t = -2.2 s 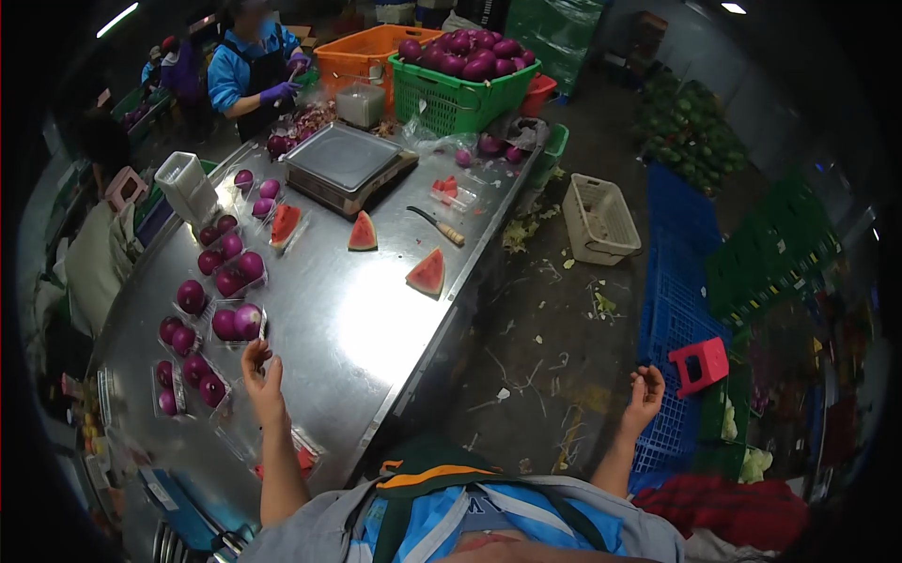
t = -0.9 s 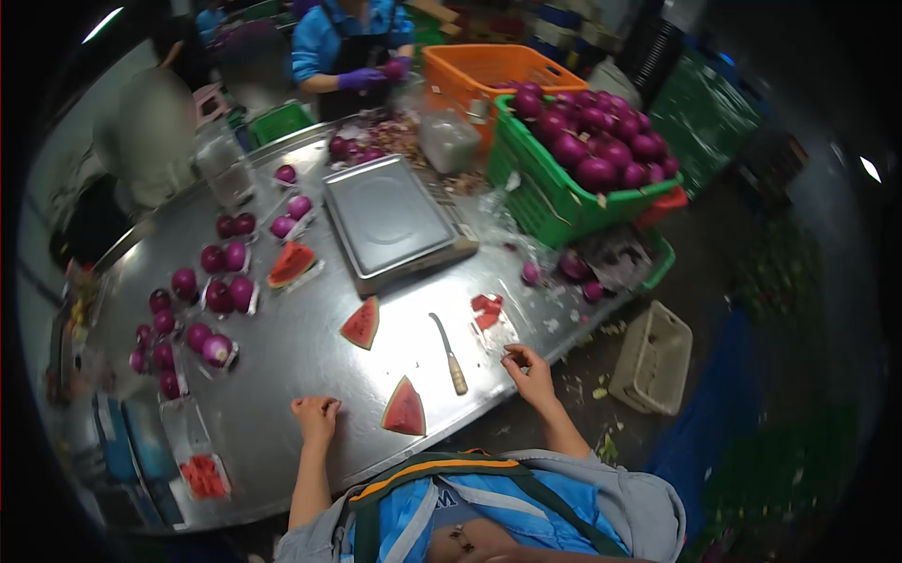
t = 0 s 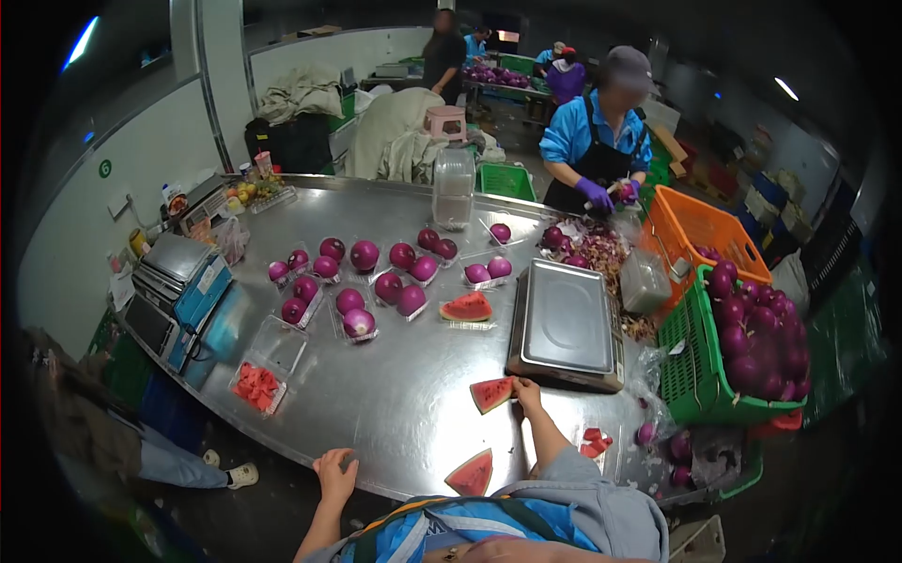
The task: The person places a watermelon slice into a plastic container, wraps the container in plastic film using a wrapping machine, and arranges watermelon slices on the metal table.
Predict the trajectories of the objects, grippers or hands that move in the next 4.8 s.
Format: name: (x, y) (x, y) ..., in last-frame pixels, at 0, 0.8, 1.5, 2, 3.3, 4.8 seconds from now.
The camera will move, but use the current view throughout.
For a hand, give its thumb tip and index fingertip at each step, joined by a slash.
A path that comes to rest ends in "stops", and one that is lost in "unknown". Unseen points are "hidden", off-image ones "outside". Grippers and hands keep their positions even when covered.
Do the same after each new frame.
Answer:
triangular watermelon slice: (492, 394) (484, 400) (484, 400) (484, 400) (476, 405) (477, 406)
clear plastic tray with a watermelon wedge: (467, 308) (467, 308) (467, 316) (458, 339) stops
left hand: (356, 465)/(352, 454) (339, 460)/(334, 451) (337, 458)/(332, 450) unknown
right hand: (513, 379)/(511, 380) (493, 320)/(509, 312) (489, 332)/(495, 326) (487, 353)/(496, 341) (525, 385)/(516, 387) (512, 396)/(504, 403)

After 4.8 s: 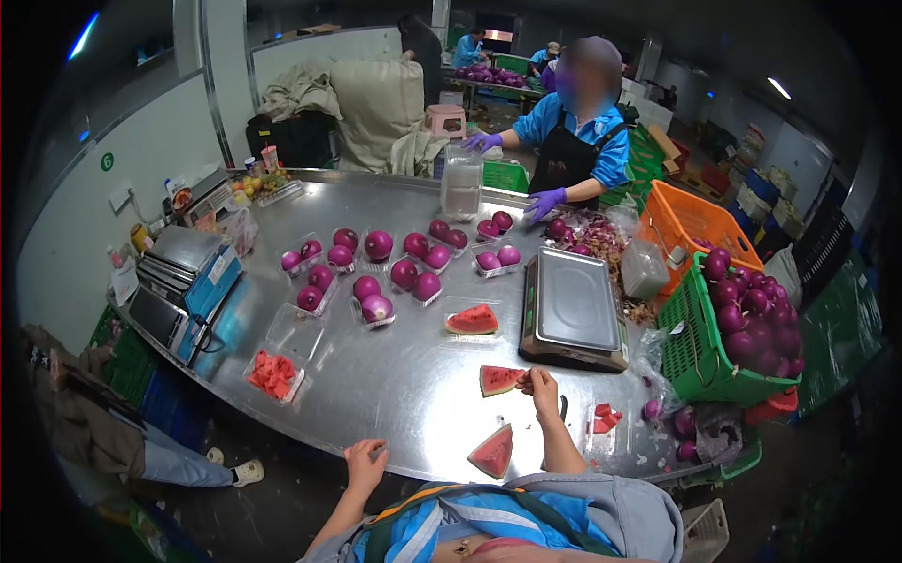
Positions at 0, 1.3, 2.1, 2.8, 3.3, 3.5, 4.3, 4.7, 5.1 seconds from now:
right hand: (534, 368)/(525, 376) (524, 373)/(518, 378) (524, 373)/(520, 379) (528, 377)/(525, 380) (528, 378)/(524, 380) (527, 379)/(523, 382) (527, 384)/(523, 387) (532, 386)/(529, 386) (533, 389)/(530, 390)

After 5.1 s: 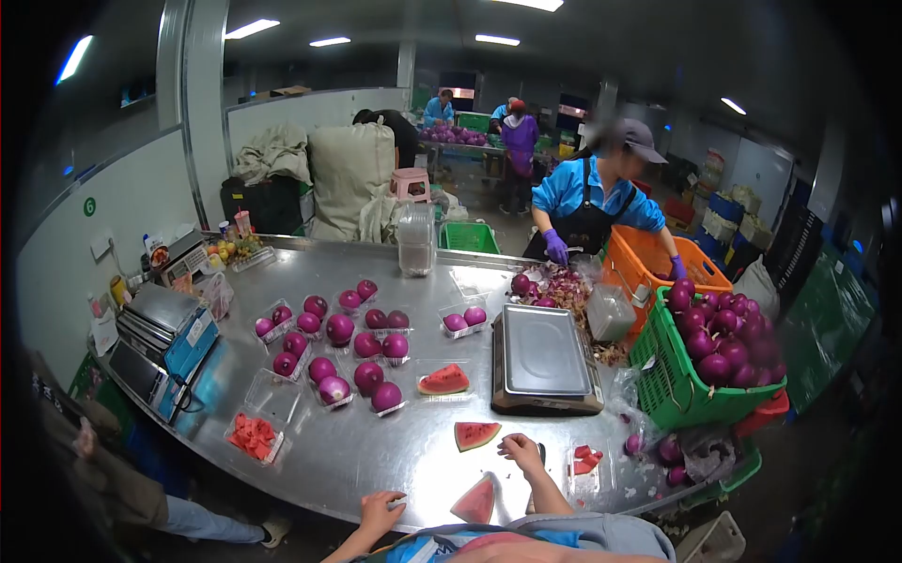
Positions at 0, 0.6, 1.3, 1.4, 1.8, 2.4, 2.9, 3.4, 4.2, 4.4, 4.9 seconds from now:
right hand: (506, 440)/(504, 440) (503, 442)/(501, 443) (503, 441)/(500, 443) (503, 441)/(500, 443) (501, 443)/(499, 444) (498, 443)/(496, 445) (496, 436)/(494, 438) (472, 400)/(481, 388) (523, 475)/(525, 472) (522, 486)/(524, 482) (528, 498)/(531, 492)

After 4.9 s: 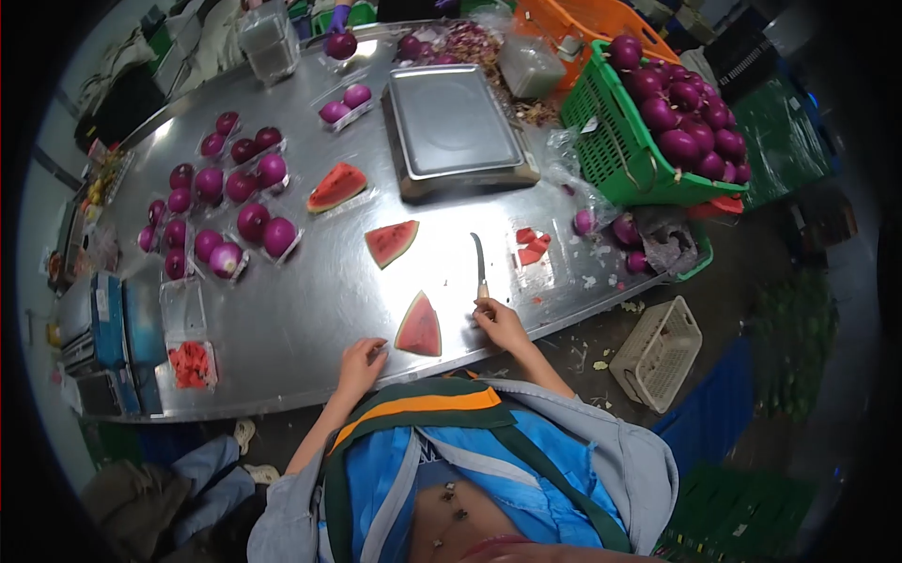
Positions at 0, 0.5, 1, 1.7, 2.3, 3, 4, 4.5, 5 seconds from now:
large triangular watermelon slice: (419, 328) (419, 328) (419, 328) (416, 323) (405, 323) (385, 310) (377, 334) (383, 343) (383, 343)
left hand: (385, 356)/(383, 344) (385, 355)/(378, 338) (391, 341)/(388, 328) (398, 334)/(399, 322) (375, 325)/(387, 293) (369, 328)/(361, 289) (370, 344)/(359, 318) (339, 358)/(328, 339) (338, 349)/(329, 333)
right hand: (475, 316)/(477, 305) (446, 340)/(447, 321) (443, 338)/(449, 316) (436, 327)/(433, 316) (431, 303)/(410, 302) (417, 331)/(404, 310) (445, 278)/(448, 267) (408, 222)/(413, 215) (402, 248)/(402, 240)

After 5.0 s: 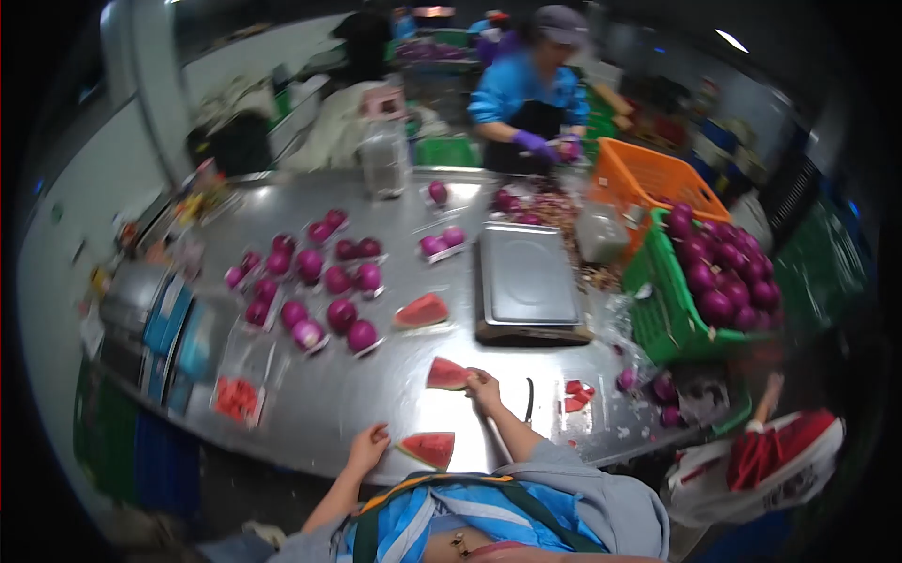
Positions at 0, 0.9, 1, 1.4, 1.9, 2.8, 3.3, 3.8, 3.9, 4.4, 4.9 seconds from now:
triangular watermelon slice: (448, 374) (464, 412) (464, 411) (499, 412) (483, 419) stops
small clear plastic scrap tray: (576, 404) (576, 404) (576, 404) (576, 404) (576, 404) (527, 359) (261, 419) (243, 382) (236, 380) (213, 380) (285, 366)
left hand: (388, 441)/(384, 426) (410, 456)/(411, 441) (411, 455)/(412, 440) (411, 452)/(413, 440) (411, 448)/(413, 437) (352, 460)/(346, 451) (247, 491)/(241, 483) (228, 496)/(224, 490) (229, 496)/(224, 489) (230, 491)/(226, 483) (235, 469)/(233, 461)
right hand: (467, 377)/(468, 370) (488, 418)/(488, 411) (488, 419)/(488, 412) (523, 423)/(523, 416) (507, 427)/(508, 421) (552, 391)/(552, 377) (283, 426)/(279, 414) (231, 378)/(231, 367) (219, 376)/(220, 366) (196, 379)/(197, 375) (284, 393)/(286, 376)

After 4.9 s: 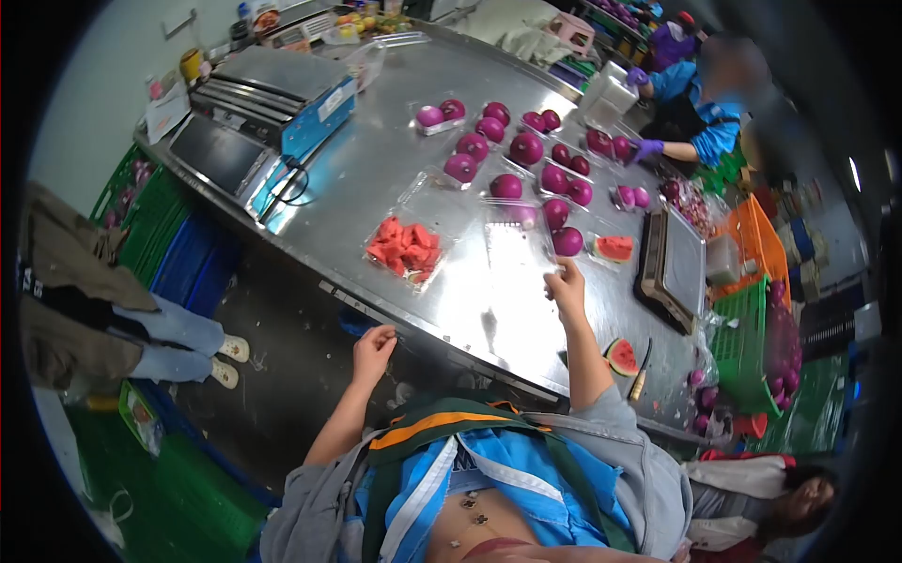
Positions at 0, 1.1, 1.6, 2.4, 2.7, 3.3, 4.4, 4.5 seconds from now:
clear plastic tray with a watermelon wedge: (612, 249) (612, 249) (611, 249) (619, 289) (614, 299) stops
small clear plastic scrap tray: (516, 242) (666, 369) stops
left hand: (393, 339)/(391, 328) (545, 344)/(550, 336) (532, 355)/(536, 348) (533, 339)/(534, 333) (543, 340)/(545, 335) (567, 342)/(568, 338) (575, 362)/(574, 346) (575, 363)/(572, 347)
right hand: (548, 277)/(551, 260) (685, 385)/(695, 385) (626, 273)/(628, 270) (632, 312)/(633, 315) (630, 327)/(632, 328) (656, 342)/(655, 339) (633, 378)/(632, 374) (624, 382)/(622, 378)

